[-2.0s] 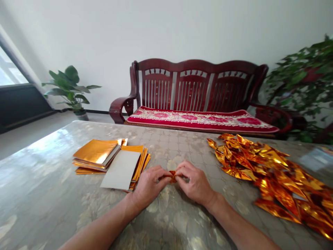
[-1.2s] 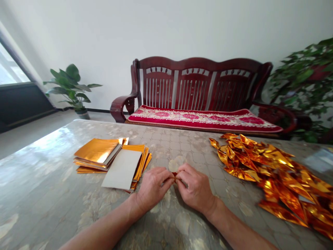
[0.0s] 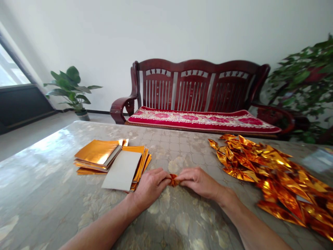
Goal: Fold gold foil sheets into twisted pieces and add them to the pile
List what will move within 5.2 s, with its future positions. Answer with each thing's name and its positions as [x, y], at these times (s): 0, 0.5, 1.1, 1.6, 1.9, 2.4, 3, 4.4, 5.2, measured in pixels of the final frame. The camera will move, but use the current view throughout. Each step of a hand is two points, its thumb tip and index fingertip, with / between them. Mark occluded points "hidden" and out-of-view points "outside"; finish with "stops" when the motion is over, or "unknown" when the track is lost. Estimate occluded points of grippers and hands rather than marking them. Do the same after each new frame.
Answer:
left hand: [170, 179]/[171, 181] [164, 183]/[179, 180] [170, 181]/[172, 184] [169, 180]/[172, 180] [167, 177]/[169, 170] [168, 174]/[165, 185] [169, 177]/[167, 183] stops
right hand: [181, 183]/[171, 183] [182, 178]/[176, 179] [180, 180]/[175, 182] [177, 180]/[172, 177] [180, 175]/[174, 163] [179, 175]/[173, 167] [177, 176]/[172, 177] [177, 177]/[173, 180] [176, 176]/[171, 174]

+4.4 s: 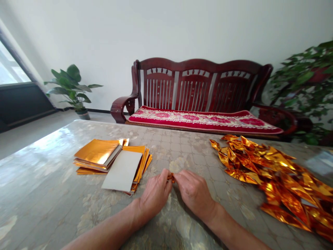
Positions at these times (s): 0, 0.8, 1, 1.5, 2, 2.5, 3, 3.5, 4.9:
left hand: [168, 180]/[170, 183] [167, 179]/[169, 183] [168, 179]/[169, 184] [169, 179]/[169, 184] [170, 177]/[169, 183] [171, 179]/[170, 184] [170, 180]/[173, 179] [170, 179]/[178, 173] [170, 177]/[169, 185]
right hand: [178, 178]/[174, 181] [178, 177]/[172, 176] [178, 177]/[172, 177] [178, 177]/[174, 180] [178, 177]/[174, 181] [178, 177]/[175, 182] [179, 172]/[174, 173] [181, 172]/[176, 171] [178, 177]/[172, 178]

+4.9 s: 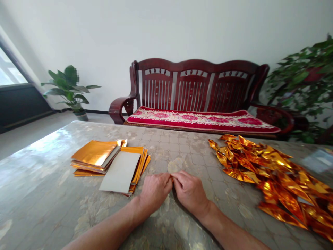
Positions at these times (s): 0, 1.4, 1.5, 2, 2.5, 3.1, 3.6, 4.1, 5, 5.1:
left hand: [168, 178]/[168, 185] [165, 172]/[169, 171] [166, 172]/[168, 174] [166, 172]/[167, 177] [165, 175]/[168, 176] [165, 170]/[167, 175] [167, 174]/[168, 177] [166, 172]/[168, 175] stops
right hand: [176, 177]/[170, 178] [178, 175]/[173, 175] [179, 175]/[173, 175] [178, 175]/[175, 175] [178, 176]/[174, 176] [180, 175]/[176, 177] [179, 174]/[176, 176] [180, 173]/[176, 175] stops

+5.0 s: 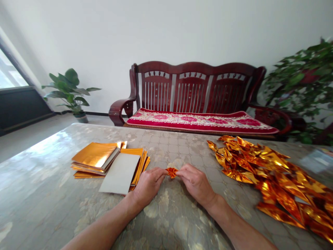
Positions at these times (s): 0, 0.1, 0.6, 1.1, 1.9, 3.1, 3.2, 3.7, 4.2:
left hand: [164, 175]/[169, 175] [164, 174]/[168, 175] [163, 174]/[169, 174] [163, 171]/[166, 167] [166, 174]/[171, 171] [163, 176]/[168, 177] [163, 176]/[167, 177] [161, 172]/[161, 173] [160, 173]/[165, 169]

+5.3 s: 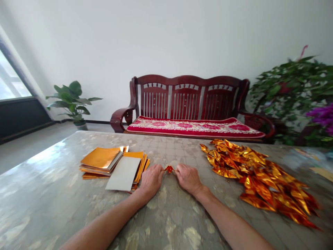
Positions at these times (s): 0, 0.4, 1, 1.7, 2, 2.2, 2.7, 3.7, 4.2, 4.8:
left hand: [162, 171]/[162, 174] [163, 171]/[163, 173] [163, 164]/[166, 166] [169, 166]/[169, 168] [170, 167]/[169, 168] [170, 167]/[171, 169] [170, 169]/[170, 172] [169, 169]/[172, 173] [166, 166]/[168, 167] [167, 164]/[169, 166]
right hand: [176, 170]/[178, 174] [177, 168]/[177, 171] [180, 164]/[176, 165] [177, 166]/[175, 167] [176, 168]/[173, 169] [176, 168]/[172, 169] [176, 169]/[173, 170] [175, 170]/[170, 173] [178, 164]/[176, 165] [179, 165]/[176, 167]

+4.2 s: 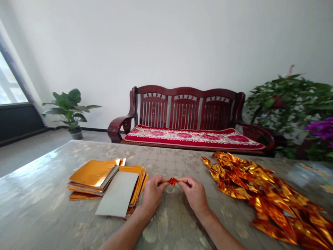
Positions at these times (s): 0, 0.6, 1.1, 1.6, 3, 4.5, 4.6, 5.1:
twisted gold foil piece: [173, 181] [173, 180] [175, 179] [192, 169] hidden hidden hidden hidden
white-backed foil sheet: [118, 193] [118, 193] [118, 193] [118, 193] [118, 193] [123, 197] [123, 198] [128, 196]
left hand: [166, 182]/[168, 184] [167, 181]/[170, 182] [167, 182]/[169, 179] [166, 183]/[167, 175] [166, 183]/[170, 182] [126, 177]/[129, 177] [126, 176]/[129, 178] [135, 173]/[135, 175]
right hand: [180, 181]/[178, 183] [181, 182]/[178, 184] [185, 180]/[180, 179] [202, 172]/[199, 170] [248, 180]/[243, 177] [176, 186]/[171, 188] stops

